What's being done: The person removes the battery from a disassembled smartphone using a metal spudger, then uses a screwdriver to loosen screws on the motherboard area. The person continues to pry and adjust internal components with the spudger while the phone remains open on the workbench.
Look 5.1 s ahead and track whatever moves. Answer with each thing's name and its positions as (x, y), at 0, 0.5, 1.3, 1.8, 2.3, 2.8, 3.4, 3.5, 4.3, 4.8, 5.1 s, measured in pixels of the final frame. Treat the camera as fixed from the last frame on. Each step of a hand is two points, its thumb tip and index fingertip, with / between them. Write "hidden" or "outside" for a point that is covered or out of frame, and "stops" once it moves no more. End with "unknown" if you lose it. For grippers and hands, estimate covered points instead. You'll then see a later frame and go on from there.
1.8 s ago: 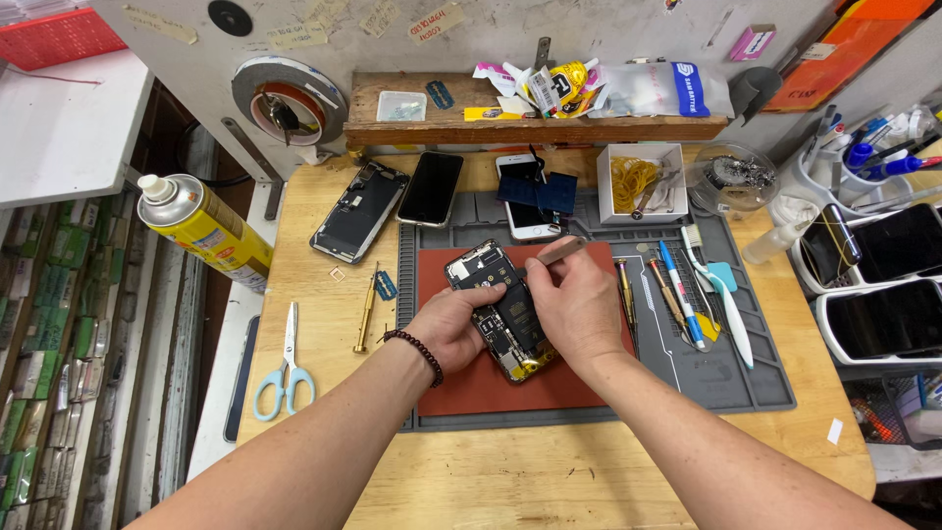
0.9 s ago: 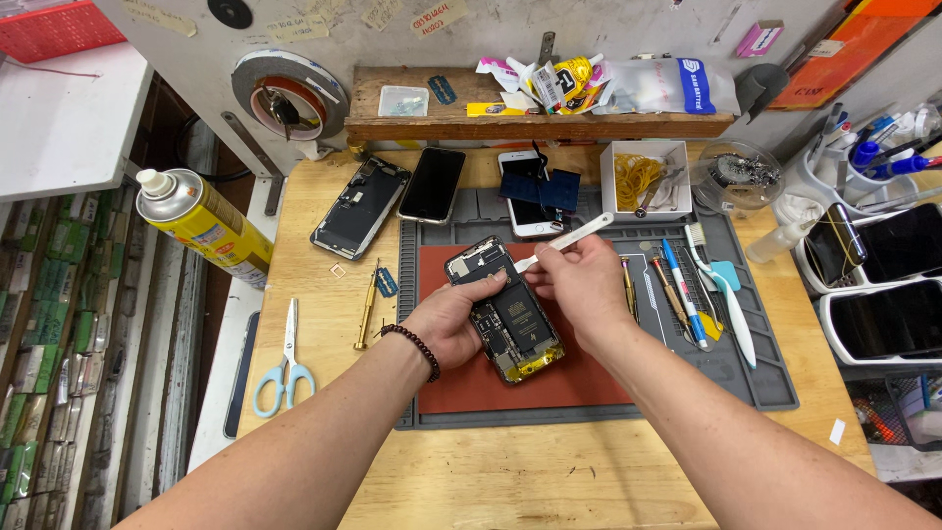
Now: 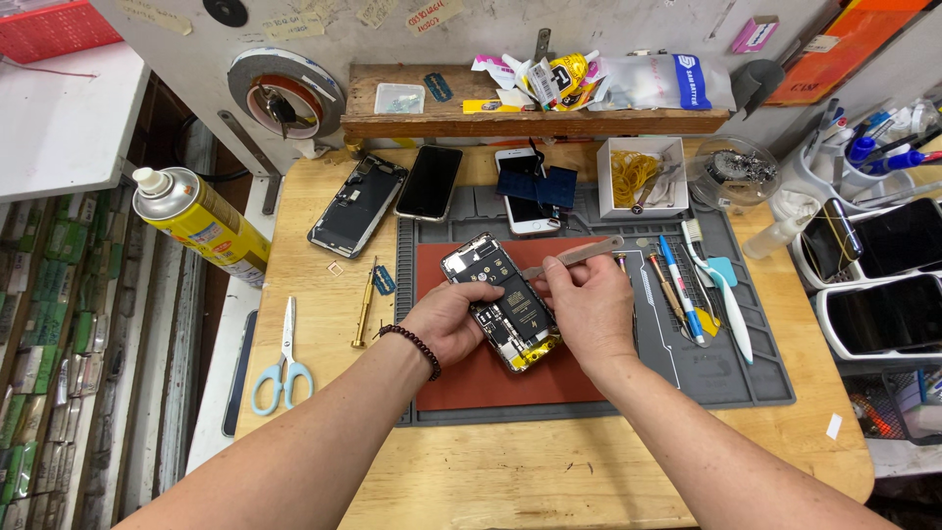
opened smartphone chassis with yellow tape: (500, 303) (500, 304) (496, 301) (495, 299) (502, 279) (505, 280) (511, 283) (513, 283) (511, 287) (520, 283) (534, 275)
black L-shaped phone battery: (514, 296) (513, 295) (513, 293) (512, 291) (514, 275) (513, 279) (514, 285) (515, 285) (518, 287) (530, 275) (541, 269)
flat metal spudger: (571, 256) (570, 258) (567, 267) (566, 267) (578, 243) (580, 253) (572, 240) (570, 238) (568, 230) (594, 253) (596, 257)
left hand: (497, 286)/(500, 271) (496, 290)/(497, 272) (498, 288)/(497, 273) (495, 287)/(496, 269) (494, 277)/(503, 252) (494, 281)/(501, 254) (485, 239)/(510, 246) (449, 220)/(508, 246) (450, 229)/(507, 248) (449, 227)/(512, 247) (465, 218)/(525, 233)
right hand: (546, 260)/(549, 266) (547, 265)/(549, 271) (546, 270)/(555, 276) (544, 268)/(553, 275) (548, 247)/(556, 252) (552, 255)/(555, 260) (541, 254)/(536, 261) (539, 251)/(527, 260) (528, 259)/(521, 260) (557, 257)/(543, 265) (567, 254)/(553, 261)

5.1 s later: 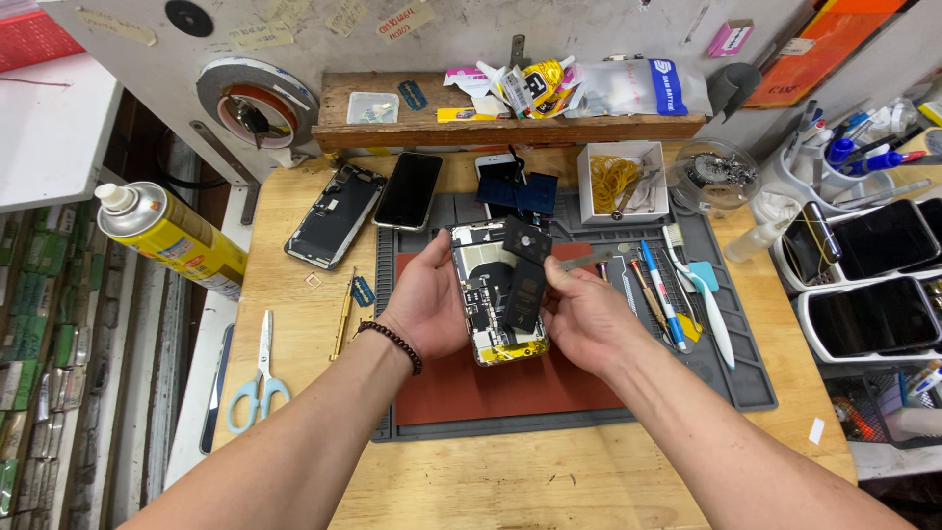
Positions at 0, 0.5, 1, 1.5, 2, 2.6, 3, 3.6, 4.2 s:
opened smartphone chassis with yellow tape: (497, 294) (513, 276) (504, 271) (490, 281) (495, 284) (495, 323) (482, 344) stops
black L-shaped phone battery: (525, 274) (553, 273) (551, 268) (541, 273) (543, 260) (581, 235) (569, 264) (552, 280) (471, 267)
flat metal spudger: (580, 261) hidden hidden hidden hidden hidden (650, 246) (641, 244) (585, 310)
left hand: (447, 225)/(507, 239) (475, 188)/(534, 214) (478, 183)/(525, 222) (462, 196)/(502, 235) (462, 199)/(500, 245) (498, 246)/(518, 285) (497, 265)/(498, 247) (549, 263)/(562, 253) (457, 252)/(466, 254)
right hand: (551, 259)/(537, 265) (570, 248)/(545, 245) (565, 248)/(537, 245) (559, 258)/(545, 259) (570, 252)/(552, 256) (616, 214)/(601, 225) (604, 239)/(598, 255) (581, 253)/(578, 267) (572, 332)/(586, 313)

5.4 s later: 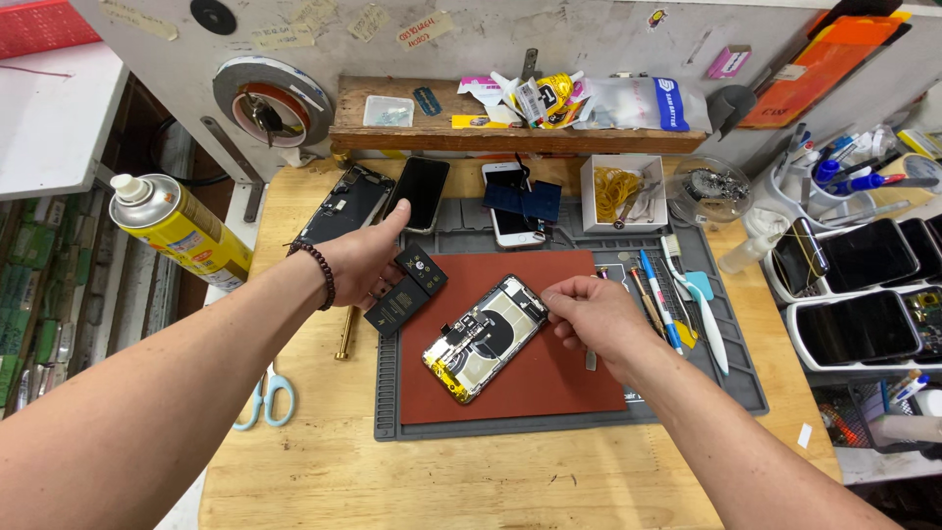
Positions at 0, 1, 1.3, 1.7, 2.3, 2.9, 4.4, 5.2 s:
left hand: (405, 204)/(412, 270) (408, 267)/(416, 273) (407, 266)/(417, 272) (408, 266)/(416, 274) (409, 265)/(419, 269) (410, 265)/(419, 269) (416, 258)/(422, 259) (412, 269)/(423, 273)
right hand: (546, 296)/(542, 305) (546, 296)/(541, 305) (547, 297)/(542, 306) (547, 296)/(541, 306) (545, 296)/(540, 305) (547, 299)/(542, 309) (548, 299)/(543, 309) (550, 269)/(548, 270)

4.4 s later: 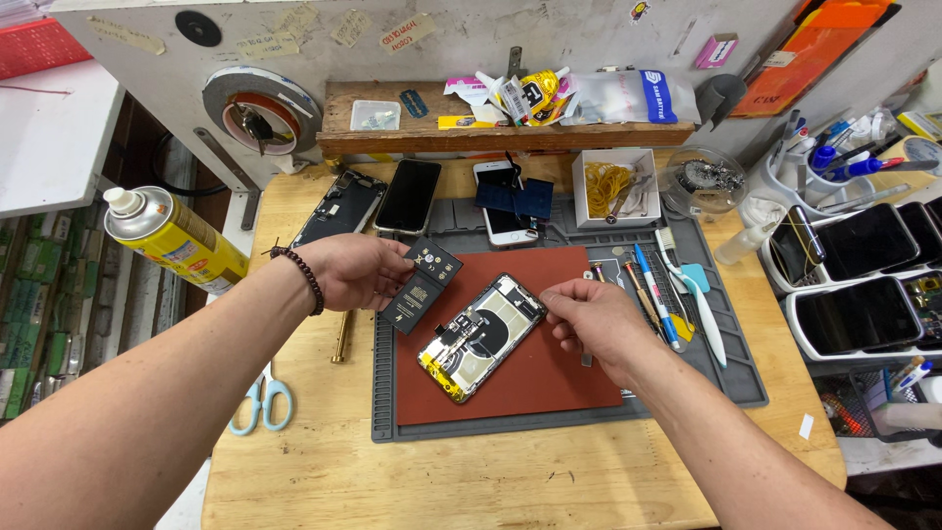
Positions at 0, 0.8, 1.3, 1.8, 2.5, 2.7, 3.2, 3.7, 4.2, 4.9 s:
black L-shaped phone battery: (419, 286) (412, 294) (414, 294) (416, 292) (421, 290) (419, 290) (408, 297) (453, 268) (717, 315) (755, 334)
left hand: (413, 260)/(419, 261) (410, 271)/(421, 274) (407, 270)/(417, 271) (409, 268)/(418, 256) (397, 301)/(416, 252) (398, 300)/(405, 264) (406, 287)/(397, 285) (435, 246)/(437, 250) (680, 292)/(690, 298) (618, 280)/(618, 273)
right hand: (546, 296)/(541, 307) (547, 266)/(545, 268) (539, 217)/(554, 195) (540, 209)/(556, 190) (521, 223)/(533, 202) (501, 257)/(505, 246) (502, 280)/(498, 273) (539, 285)/(528, 291) (753, 312)/(737, 307) (767, 316)/(759, 321)

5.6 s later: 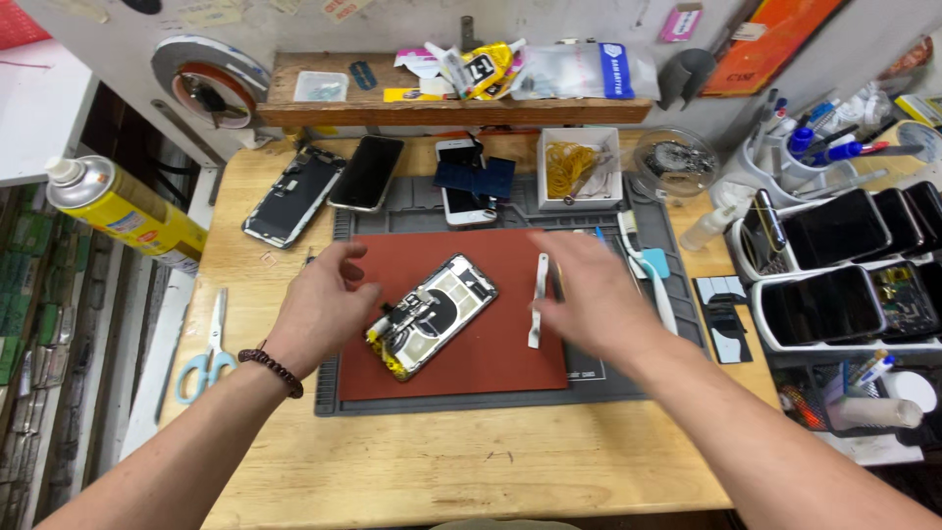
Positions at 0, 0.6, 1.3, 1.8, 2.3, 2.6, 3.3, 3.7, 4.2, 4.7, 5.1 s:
opened smartphone chassis with yellow tape: (431, 317) (430, 296) (451, 286) stops
left hand: (378, 289)/(363, 250) (373, 301)/(382, 303) (431, 281)/(451, 275) stops
right hand: (540, 308)/(538, 235) (466, 335)/(470, 237) (523, 268)/(511, 266) (524, 270)/(513, 264) (523, 271)/(511, 265) (523, 272)/(512, 264) (521, 274)/(510, 266) stops

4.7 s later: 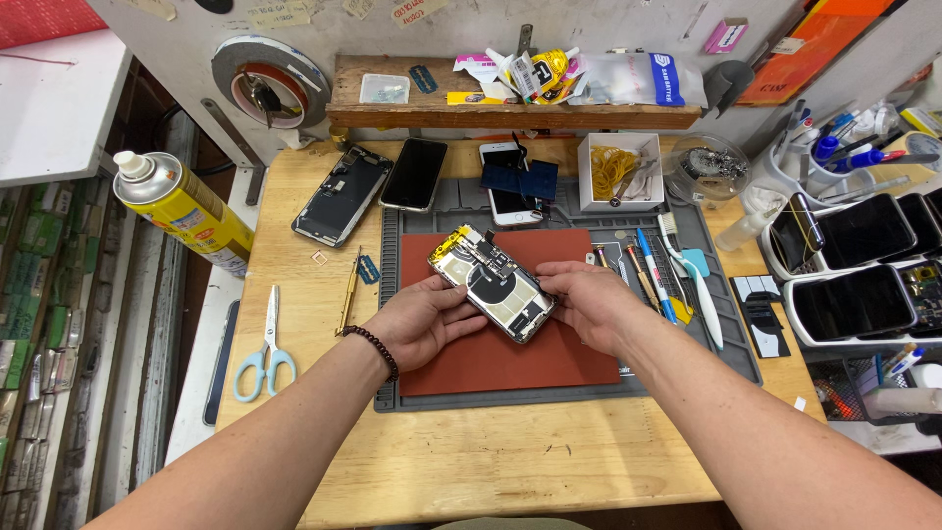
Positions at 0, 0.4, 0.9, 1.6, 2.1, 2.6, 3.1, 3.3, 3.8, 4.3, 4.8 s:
left hand: (461, 281)/(479, 277) (462, 281)/(480, 276) (462, 271)/(479, 269) (463, 263)/(470, 263) (461, 274)/(465, 268) (477, 291)/(482, 277) (484, 299)/(491, 287) (486, 299)/(493, 287) (487, 298)/(495, 288) (488, 301)/(495, 289) (478, 297)/(485, 281)
right hand: (545, 280)/(536, 269) (546, 280)/(537, 268) (542, 279)/(529, 276) (529, 298)/(522, 292) (531, 301)/(525, 294) (514, 269)/(519, 234) (509, 268)/(504, 227) (508, 266)/(507, 224) (502, 282)/(502, 229) (506, 284)/(499, 234) (561, 253)/(565, 244)

